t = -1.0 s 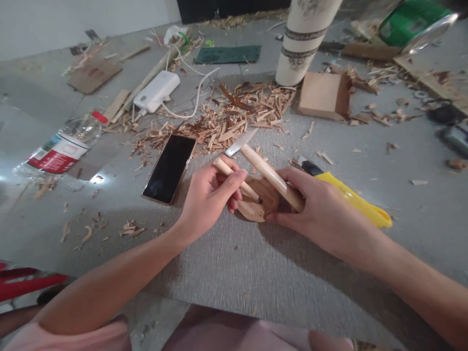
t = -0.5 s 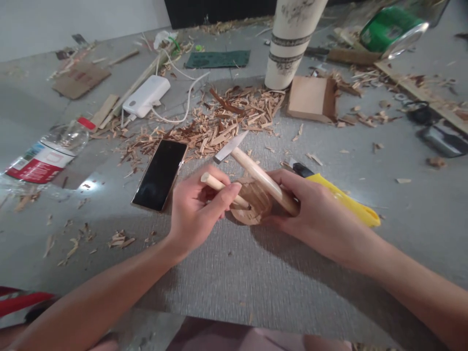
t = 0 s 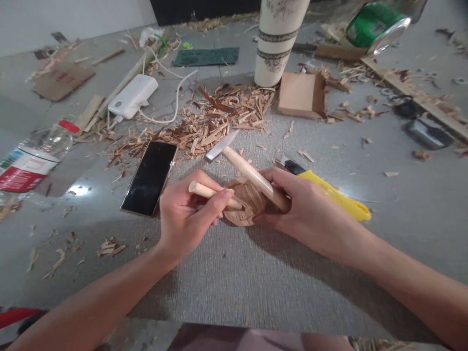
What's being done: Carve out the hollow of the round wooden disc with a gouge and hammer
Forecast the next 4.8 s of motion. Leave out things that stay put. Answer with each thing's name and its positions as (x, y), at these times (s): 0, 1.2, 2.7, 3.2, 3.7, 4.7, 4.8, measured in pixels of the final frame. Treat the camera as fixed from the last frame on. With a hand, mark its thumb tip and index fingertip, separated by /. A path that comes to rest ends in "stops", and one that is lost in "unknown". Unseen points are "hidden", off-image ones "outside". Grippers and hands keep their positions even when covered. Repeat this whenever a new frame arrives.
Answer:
wooden-handled gouge: (216, 196) (218, 201) (224, 200) (231, 198) (240, 198) (242, 204) (242, 203)
small wooden-handled hammer: (257, 180) (257, 181) (310, 151) (301, 167) (307, 163) (276, 183) (277, 183)
round wooden disc: (244, 202) (246, 202) (247, 209) (247, 209) (247, 209) (264, 208) (263, 208)
left hand: (229, 190)/(225, 203) (233, 198)/(237, 208) (239, 199)/(238, 216) (242, 194)/(235, 217) (248, 194)/(235, 217) (241, 203)/(228, 204) (239, 200)/(226, 203)

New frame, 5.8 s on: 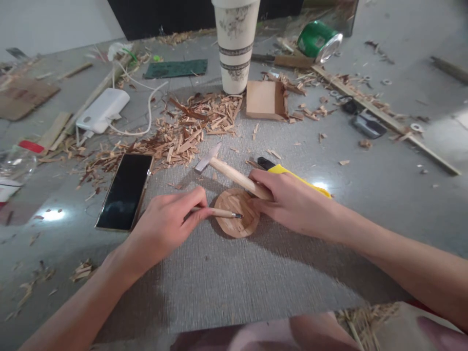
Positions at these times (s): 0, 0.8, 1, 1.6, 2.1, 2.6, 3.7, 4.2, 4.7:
wooden-handled gouge: (218, 213) (219, 220) (224, 223) (220, 220) (214, 210) (218, 219) (198, 220) (189, 187) (186, 184)
small wooden-handled hammer: (250, 185) (250, 186) (250, 186) (251, 187) (255, 188) (255, 189) (256, 194) stops
left hand: (215, 208)/(201, 216) (216, 225)/(201, 238) (211, 231)/(204, 246) (217, 224)/(206, 233) (208, 216)/(207, 220) (214, 223)/(214, 226) (186, 214)/(195, 214) (243, 234)/(241, 220) (235, 222)/(240, 226)

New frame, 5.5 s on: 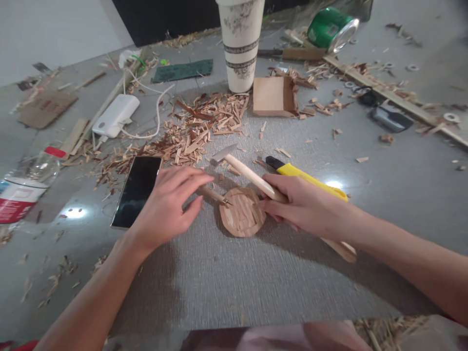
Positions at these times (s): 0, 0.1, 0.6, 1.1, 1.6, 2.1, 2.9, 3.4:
wooden-handled gouge: (210, 193) (210, 197) (191, 171) (181, 176) stops
small wooden-handled hammer: (269, 191) (273, 190) (280, 191) (282, 164) (287, 152) stops
round wooden disc: (242, 213) (242, 213) (242, 213) (245, 225) (241, 233) (242, 233) stops
left hand: (201, 192)/(210, 186) (206, 194)/(211, 192) (198, 184)/(201, 171) (241, 252)/(250, 207) (237, 271)/(205, 264) (229, 259)/(198, 264) (154, 179)/(138, 157) (153, 178)/(137, 155)
right hand: (259, 205)/(269, 206) (262, 203)/(270, 204) (267, 199)/(262, 194) (280, 172)/(272, 158) (288, 161)/(283, 148) (279, 164)/(280, 148) (277, 166)/(280, 150) (292, 162)/(281, 148)

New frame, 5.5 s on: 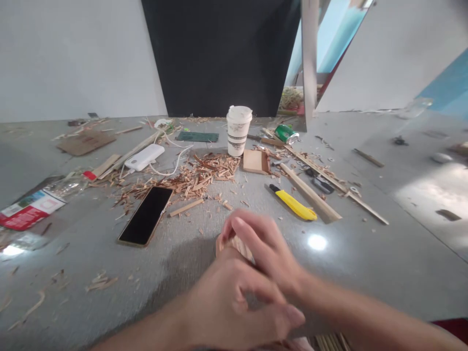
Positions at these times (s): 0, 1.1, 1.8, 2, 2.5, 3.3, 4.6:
thin pale flexible strip: hidden hidden (221, 231) (218, 203) (221, 195) (211, 213) (216, 201)
left hand: (283, 300)/(287, 284) (200, 206)/(203, 204) (231, 205)/(238, 207) (226, 203)/(232, 212) (203, 189)/(209, 194) (196, 194)/(200, 201) (205, 191)/(214, 199)
right hand: (240, 209)/(234, 232) (273, 174)/(277, 176) (237, 152)/(246, 160) (241, 159)/(250, 161) (243, 201)/(241, 205) (209, 235)/(215, 235) (219, 249)/(224, 195)

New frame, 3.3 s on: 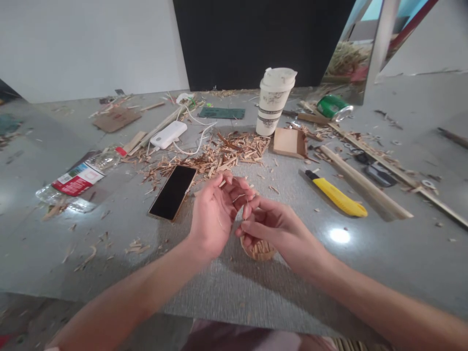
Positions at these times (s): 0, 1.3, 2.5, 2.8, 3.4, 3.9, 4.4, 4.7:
thin pale flexible strip: (241, 198) (248, 186) hidden hidden hidden hidden hidden hidden
left hand: (224, 175)/(230, 184) (238, 173)/(249, 183) (258, 245)/(253, 224) (254, 242)/(252, 225) (261, 249)/(258, 225) (256, 246)/(258, 231) (265, 268)/(259, 239) (260, 260)/(258, 244)
right hand: (240, 222)/(245, 222) (247, 236)/(257, 179) (278, 265)/(283, 238) (276, 262)/(285, 242) (273, 257)/(280, 241) (276, 261)/(277, 245) (277, 256)/(277, 240) (277, 257)/(280, 242)

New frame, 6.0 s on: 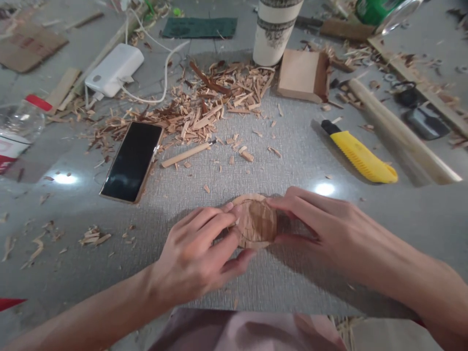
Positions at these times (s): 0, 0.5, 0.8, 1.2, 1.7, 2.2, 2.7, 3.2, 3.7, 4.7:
left hand: (247, 244)/(241, 234) (247, 246)/(240, 238) (247, 244)/(241, 236) (246, 245)/(238, 241) (242, 244)/(241, 241) (249, 248)/(243, 237) (254, 245)/(245, 237) (254, 242)/(243, 238) (253, 239)/(240, 244) (247, 250)/(235, 243)
right hand: (276, 234)/(267, 218) (274, 234)/(263, 214) (275, 239)/(264, 214) (277, 230)/(262, 210) (282, 222)/(263, 216) (277, 242)/(264, 218) (273, 239)/(264, 217) (278, 244)/(270, 226) (271, 225)/(275, 237) (262, 257)/(267, 255)

